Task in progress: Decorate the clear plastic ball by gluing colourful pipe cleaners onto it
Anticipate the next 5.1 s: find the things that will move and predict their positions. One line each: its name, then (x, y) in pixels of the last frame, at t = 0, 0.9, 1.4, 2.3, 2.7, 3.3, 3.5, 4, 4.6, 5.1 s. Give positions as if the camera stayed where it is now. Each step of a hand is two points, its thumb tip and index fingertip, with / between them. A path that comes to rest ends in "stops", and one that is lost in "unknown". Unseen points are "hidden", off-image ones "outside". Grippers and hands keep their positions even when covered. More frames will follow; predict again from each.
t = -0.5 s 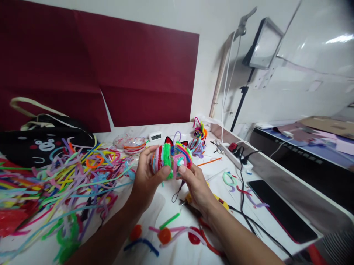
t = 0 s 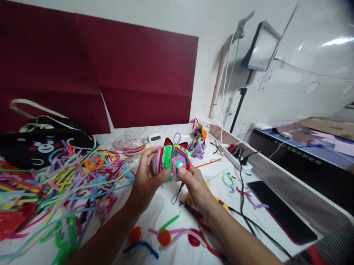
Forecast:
clear ball half with green rim and red stripes: (163, 162) (163, 162) (162, 162) (164, 158) (163, 159) (165, 158) (165, 159) (163, 152) (168, 153) (170, 154)
clear ball half with rainbow pipe-cleaner eyes: (181, 162) (180, 162) (180, 162) (178, 161) (174, 165) (171, 167) (171, 167) (164, 162) (167, 163) (170, 164)
left hand: (169, 169)/(159, 150) (170, 170)/(160, 150) (168, 170)/(159, 151) (167, 169)/(160, 152) (176, 177)/(158, 154) (178, 173)/(159, 157) (176, 171)/(159, 157) (157, 161)/(162, 151) (161, 164)/(167, 154) (167, 169)/(170, 155)
right hand: (177, 168)/(169, 162) (176, 170)/(168, 165) (176, 170)/(169, 165) (171, 173)/(172, 165) (165, 177)/(170, 166) (166, 178)/(172, 168) (165, 179)/(173, 168) (163, 179)/(175, 160) (165, 174)/(176, 158) (169, 173)/(174, 159)

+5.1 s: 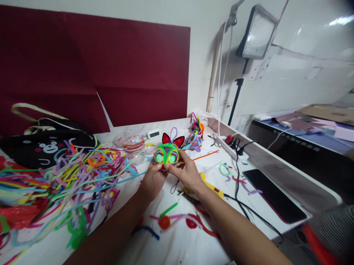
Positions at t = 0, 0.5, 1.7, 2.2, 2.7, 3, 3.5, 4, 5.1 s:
clear ball half with green rim and red stripes: (166, 147) (164, 147) (161, 162) (154, 163) (152, 166) (152, 166) (153, 168) (154, 167) (161, 175)
clear ball half with rainbow pipe-cleaner eyes: (166, 157) (164, 158) (160, 174) (156, 175) (151, 178) (150, 179) (153, 181) (154, 180) (162, 192)
yellow hot glue gun: (209, 185) (209, 185) (209, 185) (209, 185) (209, 185) (201, 180) (201, 181) (199, 175) (190, 159)
left hand: (163, 162)/(166, 149) (166, 164)/(162, 152) (163, 184)/(156, 160) (149, 179)/(152, 169) (139, 181)/(150, 177) (137, 181)/(150, 176) (144, 187)/(150, 173) (152, 191)/(153, 167) (161, 204)/(158, 168)
right hand: (165, 165)/(170, 152) (165, 167)/(172, 146) (219, 176)/(217, 180) (226, 185)/(224, 187) (217, 185)/(219, 192) (218, 201)/(212, 194) (211, 193)/(207, 187) (209, 185)/(211, 185) (202, 171)/(198, 162)

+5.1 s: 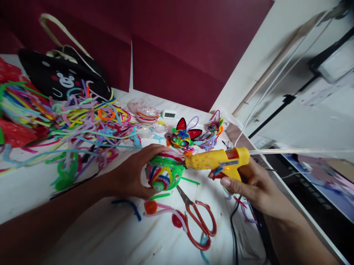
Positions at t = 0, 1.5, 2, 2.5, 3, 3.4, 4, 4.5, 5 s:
clear ball half with green rim and red stripes: (168, 160) (169, 166) (169, 166) (171, 166) (167, 150) (169, 156) (171, 160) (171, 161) (170, 158)
clear ball half with rainbow pipe-cleaner eyes: (163, 177) (163, 186) (163, 186) (165, 186) (161, 166) (164, 173) (166, 178) stops
yellow hot glue gun: (223, 161) (219, 164) (219, 163) (222, 159) (205, 186) (189, 193) stops
left hand: (157, 188)/(168, 151) (157, 199)/(172, 159) (157, 199)/(173, 157) (156, 197)/(173, 157) (159, 181)/(166, 144) (162, 183)/(169, 148) (161, 183)/(171, 151) (162, 183)/(172, 158) (163, 181)/(171, 166)
right hand: (220, 179)/(219, 166) (221, 179)/(211, 163) (222, 179)/(214, 164) (227, 175)/(225, 169) (206, 204)/(208, 195) (202, 182)/(203, 169) (178, 174)/(188, 163) (175, 172)/(185, 160) (175, 167)/(183, 158)

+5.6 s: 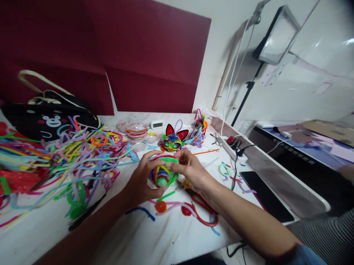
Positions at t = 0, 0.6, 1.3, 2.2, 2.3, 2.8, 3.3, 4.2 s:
clear ball half with green rim and red stripes: (165, 160) (164, 159) (164, 159) (158, 149) (157, 149) (160, 151) (163, 152) (164, 154)
clear ball half with rainbow pipe-cleaner eyes: (162, 175) (161, 174) (161, 174) (155, 160) (154, 160) (159, 162) (161, 165) (163, 167)
left hand: (163, 182)/(166, 164) (162, 182)/(164, 164) (162, 181)/(164, 164) (152, 164)/(143, 151) (153, 164)/(143, 151) (158, 168)/(148, 155) (161, 169)/(150, 155) (165, 172)/(152, 158)
right hand: (164, 166)/(175, 157) (163, 163)/(174, 157) (166, 162)/(174, 158) (156, 176)/(166, 150) (155, 177)/(166, 150) (155, 178)/(167, 152) (160, 177)/(171, 153) (160, 178)/(174, 154)

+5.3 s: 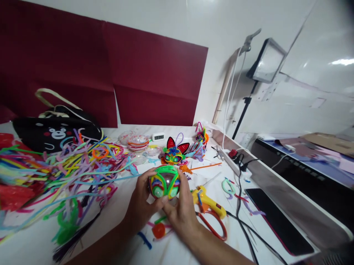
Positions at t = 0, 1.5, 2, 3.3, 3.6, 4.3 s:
left hand: (165, 196)/(154, 175) (163, 202)/(155, 180) (162, 204)/(154, 180) (163, 203)/(155, 180) (164, 203)/(155, 179) (166, 206)/(155, 179)
right hand: (163, 197)/(177, 171) (165, 203)/(180, 175) (165, 202)/(180, 173) (165, 203)/(179, 174) (164, 205)/(180, 174) (165, 202)/(179, 173)

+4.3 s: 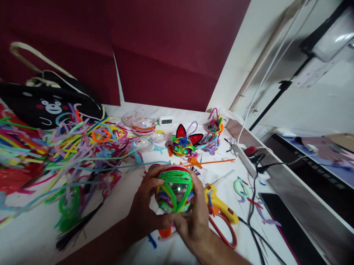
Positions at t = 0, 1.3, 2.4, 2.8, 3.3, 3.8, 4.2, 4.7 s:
clear ball half with green rim and red stripes: (175, 174) (174, 171) (164, 158) (165, 156) (169, 159) (170, 168) (173, 170) (162, 163)
clear ball half with rainbow pipe-cleaner eyes: (175, 195) (174, 190) (163, 171) (163, 170) (167, 169) (168, 179) (171, 182) (162, 173)
left hand: (174, 211)/(164, 183) (174, 205)/(161, 168) (171, 184)/(153, 149) (172, 186)/(155, 147) (177, 182)/(161, 149) (178, 192)/(162, 155) (181, 197)/(165, 157) (171, 184)/(153, 152)
right hand: (174, 209)/(195, 178) (174, 203)/(191, 174) (188, 187)/(185, 170) (181, 185)/(175, 181) (189, 181)/(184, 178) (198, 167)/(192, 173) (192, 161)/(188, 172) (208, 169)/(203, 173)

